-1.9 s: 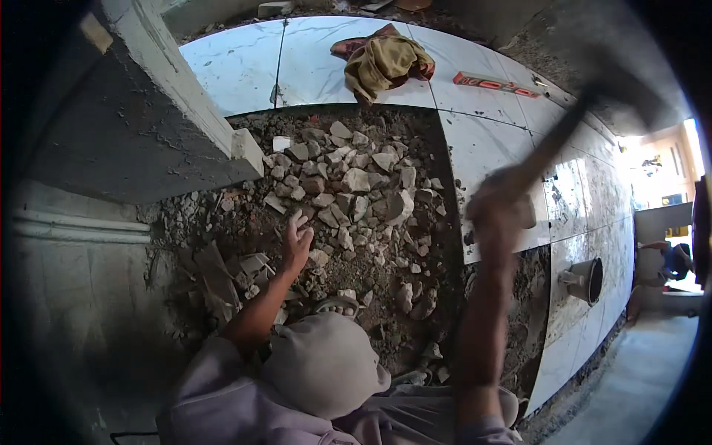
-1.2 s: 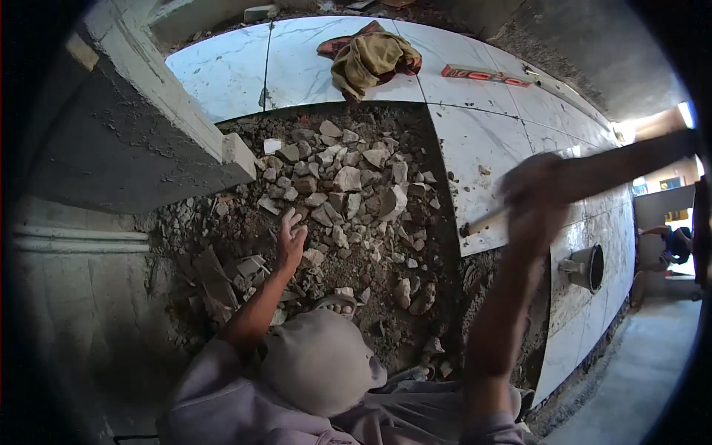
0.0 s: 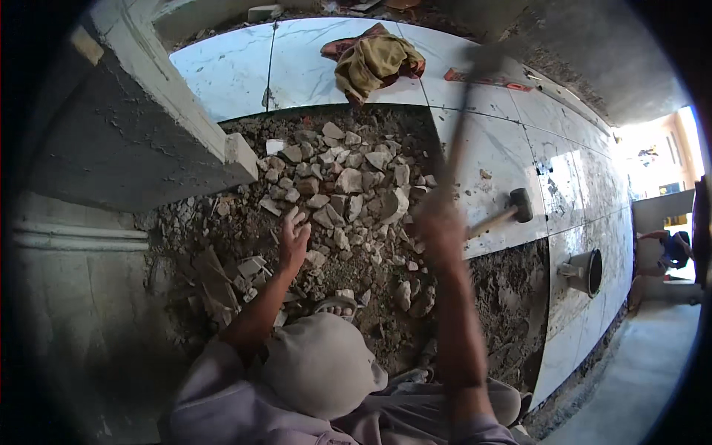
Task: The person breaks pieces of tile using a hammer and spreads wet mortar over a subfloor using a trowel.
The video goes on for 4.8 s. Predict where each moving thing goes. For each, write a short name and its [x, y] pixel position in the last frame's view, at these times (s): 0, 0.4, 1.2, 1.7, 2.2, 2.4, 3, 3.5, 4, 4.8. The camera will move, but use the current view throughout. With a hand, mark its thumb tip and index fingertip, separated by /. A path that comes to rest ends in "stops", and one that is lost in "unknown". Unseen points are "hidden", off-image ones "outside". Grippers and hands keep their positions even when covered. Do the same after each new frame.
hatchet-style hammer with wooden handle: [461, 128] [375, 213] [376, 196] [448, 198] [639, 187] [374, 213] [403, 198] [651, 199] [549, 135] [372, 224]
left hand: [308, 225]/[296, 208] [319, 219]/[307, 201] [302, 224]/[290, 207] [307, 225]/[294, 209] [302, 228]/[288, 212] [318, 222]/[306, 207] [310, 218]/[299, 201] [295, 229]/[283, 214] [304, 224]/[291, 210] [348, 192]/[342, 171]
right hand: [424, 206]/[422, 210] [374, 241]/[378, 240] [368, 253]/[369, 255] [416, 207]/[420, 198] [565, 136]/[561, 146] [370, 253]/[370, 256] [373, 232]/[372, 233] [536, 170]/[537, 152] [474, 201]/[471, 192] [369, 258]/[368, 257]

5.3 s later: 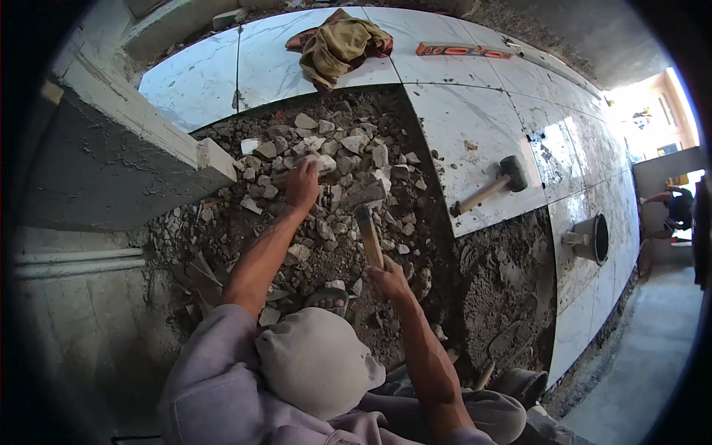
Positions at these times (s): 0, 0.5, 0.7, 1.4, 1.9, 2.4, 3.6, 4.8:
hatchet-style hammer with wooden handle: [367, 226] [368, 223] [377, 205] [347, 190] [367, 192] [485, 168] [618, 191] [675, 152]
pale angular rubble chunk: [322, 165] [336, 171] [339, 172] [325, 174] stops
large pale concrete chunk: [377, 185] [377, 185] [377, 185] [377, 185] [377, 185] [378, 186] [357, 182] [357, 182]
left hand: [318, 172]/[315, 163] [332, 185]/[327, 168] [332, 184]/[328, 171] [281, 230]/[273, 218] [313, 216]/[302, 201] [390, 203]/[383, 177] [328, 216]/[307, 193] [334, 230]/[320, 212]
right hand: [369, 268]/[371, 264] [367, 269]/[374, 263] [378, 248]/[387, 247] [361, 229]/[371, 222] [385, 229]/[394, 221] [459, 209]/[460, 211] [488, 201]/[497, 194] [595, 129]/[591, 127]

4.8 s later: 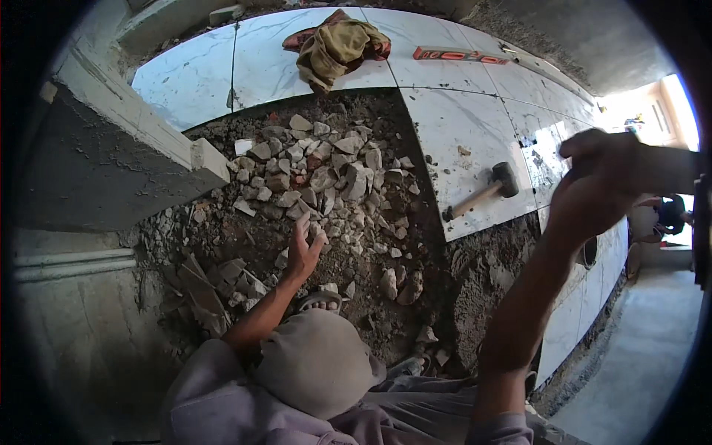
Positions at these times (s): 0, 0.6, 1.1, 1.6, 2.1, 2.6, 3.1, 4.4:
hatchet-style hammer with wooden handle: [667, 169] [613, 140] [419, 182] [386, 207] [617, 256] [559, 158] [407, 178] [374, 188]
right hand: [590, 144]/[586, 140] [533, 173]/[527, 170] [400, 240]/[398, 239] [389, 243]/[390, 231] [495, 219]/[495, 194] [466, 204]/[465, 198] [393, 243]/[392, 240] [385, 245]/[389, 243]

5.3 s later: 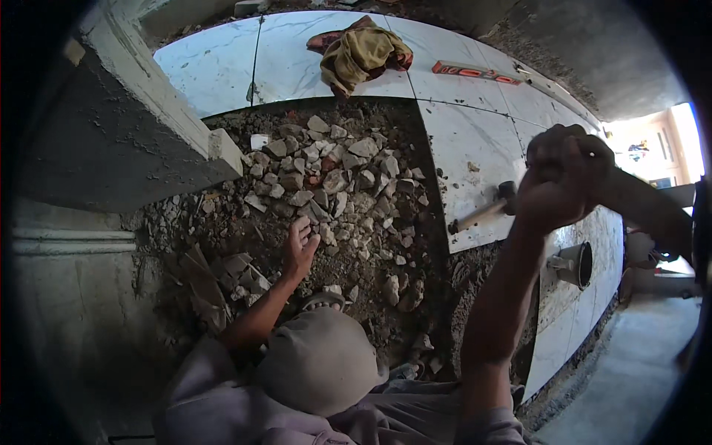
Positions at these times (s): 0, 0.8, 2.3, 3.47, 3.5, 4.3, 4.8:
hatchet-style hammer with wooden handle: [651, 208] [458, 191] [397, 201] [594, 137] [518, 127] [372, 195] [589, 184]
left hand: [316, 235]/[305, 217] [322, 227]/[310, 209] [324, 221]/[314, 206] [315, 228]/[305, 211] [318, 225]/[308, 208] [323, 225]/[313, 206] [317, 232]/[308, 215]
right hand: [562, 153]/[555, 145] [424, 193]/[425, 192] [380, 245]/[381, 244] [466, 130]/[461, 125] [446, 145]/[443, 140] [367, 244]/[367, 248] [463, 153]/[467, 145]

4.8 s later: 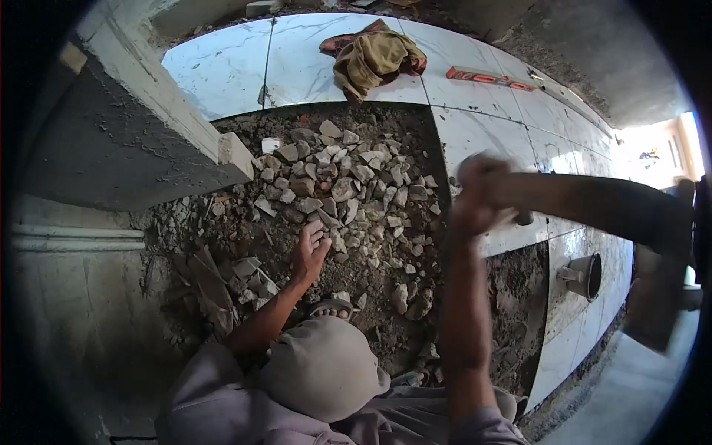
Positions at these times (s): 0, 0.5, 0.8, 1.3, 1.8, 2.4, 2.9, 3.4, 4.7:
hatchet-style hammer with wooden handle: [601, 202] [400, 153] [360, 211] [383, 130] [373, 184] [358, 177] [329, 198] [340, 245] [373, 353]
small tan stone: hidden [313, 261] [313, 261] [313, 261] [313, 261] [313, 261] [313, 261] [311, 262] [334, 268]
left hand: [326, 240]/[318, 222] [300, 244]/[291, 230] [306, 219]/[295, 203] [306, 254]/[291, 231] [316, 269]/[297, 239] [321, 268]/[297, 238] [324, 268]/[297, 236] [311, 274]/[298, 255] [316, 265]/[315, 245]
right hand: [475, 167]/[480, 159] [382, 229]/[387, 227] [373, 259]/[380, 262] [373, 213]/[388, 192] [370, 255]/[383, 236] [367, 241]/[376, 231] [347, 250]/[355, 240] [364, 285]/[370, 274] [393, 381]/[398, 373]

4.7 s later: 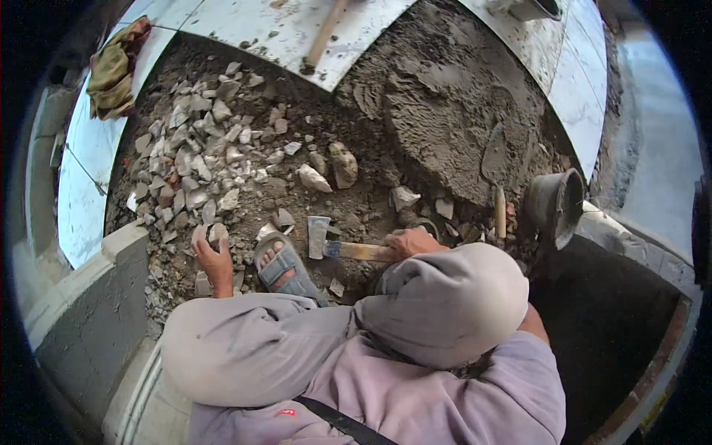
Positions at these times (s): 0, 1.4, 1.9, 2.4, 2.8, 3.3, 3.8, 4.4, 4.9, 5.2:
hatchet-style hammer with wooden handle: [347, 250] [342, 228] [299, 118] [368, 21] [298, 19] [302, 93] [321, 175] [355, 242] [365, 243] [365, 243]
whitish lumpy stone: [405, 199] [261, 128] [257, 134] [257, 134] [257, 134] [257, 134] [257, 134] hidden hidden hidden
left hand: [225, 235]/[206, 226] [267, 137]/[246, 121] [251, 194]/[234, 177] [269, 194]/[252, 174] [266, 203]/[249, 185] [260, 200]/[246, 182] [250, 186]/[235, 171] [296, 161]/[292, 148] [311, 170]/[314, 165] [305, 160]/[308, 157]
right hand: [392, 261]/[394, 246] [373, 253]/[375, 230] [323, 146]/[320, 128] [308, 102]/[319, 96] [286, 92]/[306, 75] [313, 145]/[323, 127] [353, 215]/[355, 200] [413, 249]/[409, 246] [469, 348]/[471, 347] [409, 404]/[406, 406]

